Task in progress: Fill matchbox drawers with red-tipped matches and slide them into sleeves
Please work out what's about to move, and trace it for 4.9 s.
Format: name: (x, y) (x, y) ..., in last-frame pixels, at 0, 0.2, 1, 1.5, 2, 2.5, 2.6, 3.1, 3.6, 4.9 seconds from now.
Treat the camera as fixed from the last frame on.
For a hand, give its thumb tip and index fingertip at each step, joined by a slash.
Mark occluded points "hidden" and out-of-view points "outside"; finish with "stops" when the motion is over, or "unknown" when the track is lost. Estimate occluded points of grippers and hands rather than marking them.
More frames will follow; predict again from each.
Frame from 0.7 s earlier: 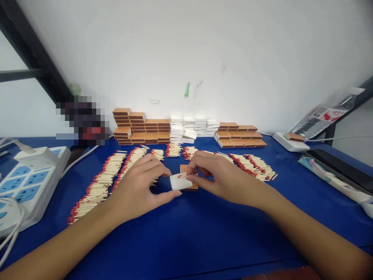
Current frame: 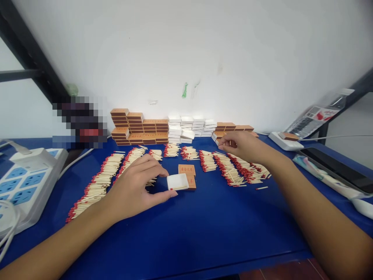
red-tipped match: hidden hidden (221, 152) (214, 150) (178, 182) hidden hidden hidden hidden hidden
red-tipped match: hidden hidden hidden hidden hidden hidden hidden hidden (220, 153) (177, 180)
right hand: (218, 147)/(222, 151) (220, 152)/(221, 154) (221, 151)/(223, 154) (213, 149)/(218, 153) (184, 178)/(186, 183) (198, 159)/(199, 163) (211, 146)/(216, 151) (220, 154)/(223, 156) (223, 153)/(224, 155) (192, 167)/(191, 170)

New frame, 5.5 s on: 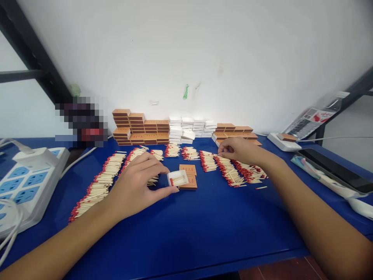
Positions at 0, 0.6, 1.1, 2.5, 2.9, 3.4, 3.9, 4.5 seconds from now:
red-tipped match: hidden hidden (221, 154) (181, 180) (181, 182) hidden hidden hidden
right hand: (219, 155)/(221, 157) (220, 154)/(222, 157) (224, 155)/(224, 156) (184, 177)/(186, 181) (186, 179)/(189, 183) (214, 148)/(221, 152) (220, 156)/(222, 157) (214, 153)/(219, 156)

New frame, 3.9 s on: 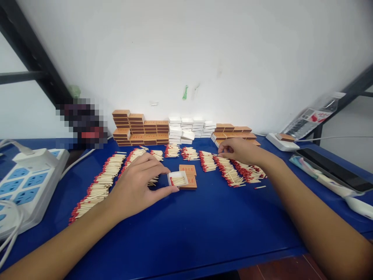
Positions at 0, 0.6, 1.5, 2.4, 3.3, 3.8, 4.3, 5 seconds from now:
red-tipped match: hidden (217, 156) (211, 151) (179, 178) hidden hidden hidden hidden
right hand: (220, 156)/(221, 157) (214, 153)/(219, 156) (210, 153)/(215, 156) (182, 180)/(186, 182) (232, 154)/(235, 156) (231, 155)/(235, 157) (229, 156)/(234, 157) (226, 156)/(233, 157)

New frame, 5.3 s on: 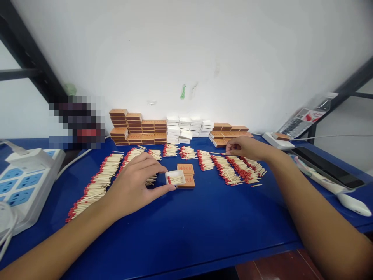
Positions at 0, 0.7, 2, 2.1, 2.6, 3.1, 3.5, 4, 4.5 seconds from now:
red-tipped match: (228, 154) (182, 175) hidden hidden hidden hidden hidden hidden hidden
red-tipped match: hidden hidden hidden (241, 153) (241, 153) (238, 151) (182, 173) hidden hidden
right hand: (223, 155)/(229, 156) (188, 174)/(189, 179) (239, 153)/(242, 153) (239, 153)/(243, 154) (238, 155)/(242, 155) (235, 151)/(241, 153) (188, 170)/(191, 173) (195, 161)/(197, 164) (229, 156)/(233, 157)

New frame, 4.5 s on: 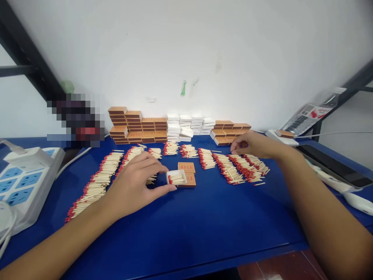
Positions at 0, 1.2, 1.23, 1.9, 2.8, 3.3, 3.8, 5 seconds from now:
red-tipped match: hidden (228, 152) (228, 152) (179, 178) hidden hidden hidden hidden
right hand: (230, 154)/(234, 155) (227, 155)/(235, 157) (226, 154)/(234, 156) (183, 176)/(184, 180) (215, 149)/(217, 151) (220, 154)/(222, 155) (218, 148)/(222, 152) (206, 146)/(207, 149)

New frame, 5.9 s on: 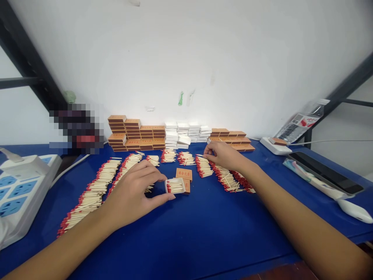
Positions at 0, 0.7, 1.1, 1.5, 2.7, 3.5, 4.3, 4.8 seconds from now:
red-tipped match: (202, 156) (181, 168) (176, 182) hidden hidden hidden hidden hidden
red-tipped match: hidden hidden hidden hidden (205, 177) (205, 176) (200, 173) (178, 182)
right hand: (204, 155)/(207, 157) (189, 165)/(191, 169) (185, 179)/(185, 184) (189, 167)/(189, 170) (206, 176)/(208, 179) (202, 177)/(206, 178) (201, 171)/(207, 175) (185, 179)/(185, 184)

